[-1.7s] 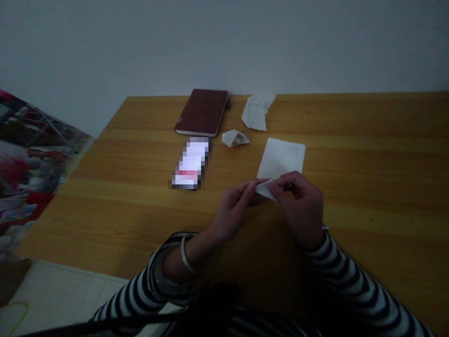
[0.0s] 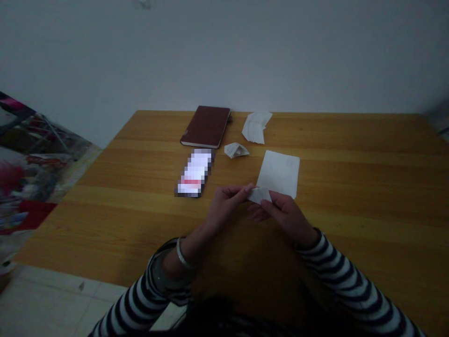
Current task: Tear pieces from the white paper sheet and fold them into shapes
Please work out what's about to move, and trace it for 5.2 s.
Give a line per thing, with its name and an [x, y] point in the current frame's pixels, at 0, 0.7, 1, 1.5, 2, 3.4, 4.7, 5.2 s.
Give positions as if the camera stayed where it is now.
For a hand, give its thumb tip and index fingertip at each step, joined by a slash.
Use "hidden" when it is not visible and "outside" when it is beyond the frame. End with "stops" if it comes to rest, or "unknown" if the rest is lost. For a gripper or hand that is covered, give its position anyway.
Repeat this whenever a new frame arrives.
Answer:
small folded white paper: [259, 195] [258, 197] [265, 197] [258, 194] [260, 192] [264, 191] [257, 205] [257, 201]
left hand: [251, 186]/[259, 192] [253, 187]/[258, 180] [257, 196]/[259, 178] [260, 206]/[259, 196] [255, 202]/[255, 200] [262, 197]/[256, 186] [253, 195]/[257, 195] [252, 196]/[252, 200]
right hand: [259, 200]/[250, 200] [266, 205]/[252, 184] [269, 202]/[259, 184] [265, 206]/[264, 196] [269, 203]/[270, 202] [262, 194]/[262, 181] [267, 203]/[260, 202] [259, 203]/[257, 200]

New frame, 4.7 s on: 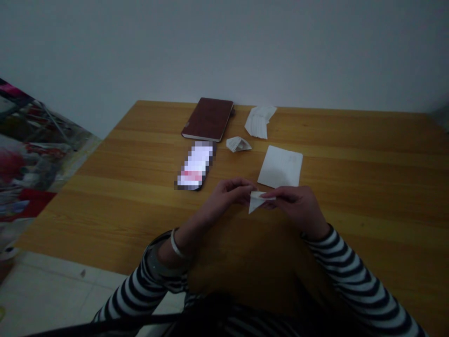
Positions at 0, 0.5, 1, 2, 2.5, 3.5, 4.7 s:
small folded white paper: [258, 199] [258, 195] [260, 184] [261, 189] [258, 187] stops
left hand: [254, 190]/[259, 190] [253, 191]/[253, 194] [256, 187]/[260, 183] [260, 191]/[254, 171] [257, 188]/[260, 176] [261, 197]/[263, 184] [260, 193]/[262, 188]
right hand: [268, 197]/[261, 196] [260, 198]/[258, 195] [269, 184]/[264, 193] [263, 190]/[260, 178] [254, 195]/[252, 182] [266, 195]/[261, 180] [267, 192]/[268, 190]

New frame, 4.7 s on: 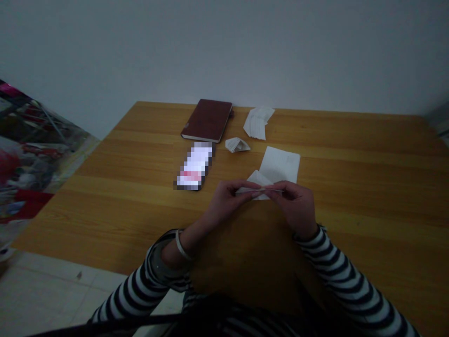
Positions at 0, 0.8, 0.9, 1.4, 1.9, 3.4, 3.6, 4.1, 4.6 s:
small folded white paper: [258, 185] [261, 186] [262, 185] [261, 186] [261, 185] [258, 191] [257, 190] [260, 194] [262, 197]
left hand: [258, 192]/[260, 188] [259, 187]/[260, 197] [256, 184]/[261, 196] [262, 191]/[260, 196] [247, 181]/[249, 164] [256, 193]/[259, 186] [254, 190]/[261, 189] [258, 195]/[259, 195] [254, 196]/[259, 169]
right hand: [265, 191]/[266, 190] [265, 187]/[271, 189] [269, 184]/[274, 182] [260, 189]/[267, 177] [271, 186]/[271, 176] [268, 191]/[266, 190] [269, 190]/[268, 191] [266, 191]/[266, 193] [275, 184]/[271, 184]

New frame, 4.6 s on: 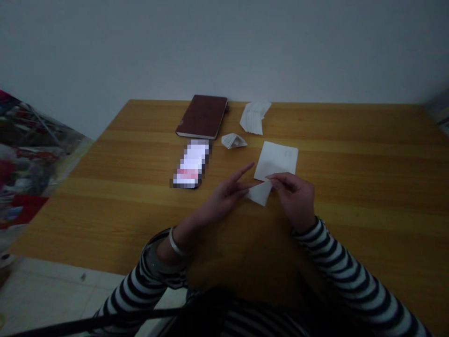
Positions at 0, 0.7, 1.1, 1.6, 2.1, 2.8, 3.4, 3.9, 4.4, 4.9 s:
small folded white paper: [260, 193] [258, 178] [260, 178] [255, 186] [258, 186] [258, 181] [260, 184] [263, 187] [247, 182] [246, 181]
left hand: [251, 192]/[256, 165] [252, 190]/[260, 177] [254, 193]/[262, 178] [244, 190]/[258, 173] [250, 190]/[254, 171] [250, 191]/[250, 165] [255, 191]/[258, 172] [260, 201]/[269, 179] [250, 185]/[256, 179] [246, 184]/[253, 178]
right hand: [273, 179]/[269, 179] [258, 186]/[255, 175] [256, 188]/[256, 173] [256, 193]/[251, 176] [269, 187]/[260, 183] [257, 188]/[264, 173] [253, 192]/[260, 168] [256, 188]/[258, 168] [262, 185]/[257, 167] [262, 197]/[264, 191]

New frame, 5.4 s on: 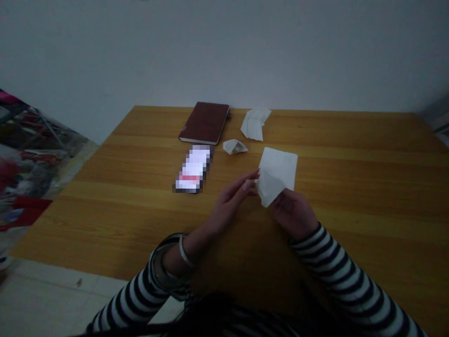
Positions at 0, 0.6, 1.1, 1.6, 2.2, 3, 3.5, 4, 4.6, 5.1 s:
small folded white paper: [268, 188] [245, 209] [249, 198] [254, 184] [257, 187] [256, 183] [259, 193] stops
left hand: [254, 189]/[260, 173] [247, 196]/[242, 196] [248, 190]/[242, 184] [254, 194]/[246, 173] [258, 199]/[259, 181] [258, 195]/[254, 176] [260, 196]/[256, 196] [264, 200]/[257, 193] [256, 199]/[259, 184] [257, 198]/[260, 184]
right hand: [275, 183]/[268, 183] [249, 222]/[255, 214] [262, 197]/[268, 187] [264, 190]/[263, 179] [258, 195]/[263, 180] [263, 194]/[267, 174] [261, 193]/[258, 190] [261, 191]/[259, 177] [262, 195]/[259, 189] [263, 193]/[264, 192]

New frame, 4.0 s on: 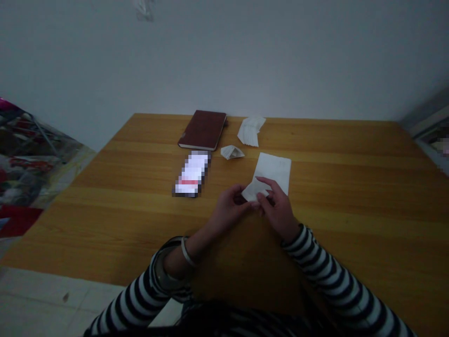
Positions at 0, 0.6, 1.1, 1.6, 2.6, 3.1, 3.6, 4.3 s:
left hand: [260, 202]/[254, 195] [253, 201]/[256, 187] [254, 200]/[256, 187] [254, 200]/[250, 190] [253, 192]/[254, 183] [249, 190]/[251, 187] [248, 189]/[250, 182] [246, 187]/[244, 186]
right hand: [257, 194]/[255, 180] [259, 197]/[255, 192] [259, 195]/[260, 195] [263, 196]/[267, 198] [263, 193]/[267, 188] [257, 196]/[257, 193] [258, 200]/[261, 188] [257, 204]/[257, 188]

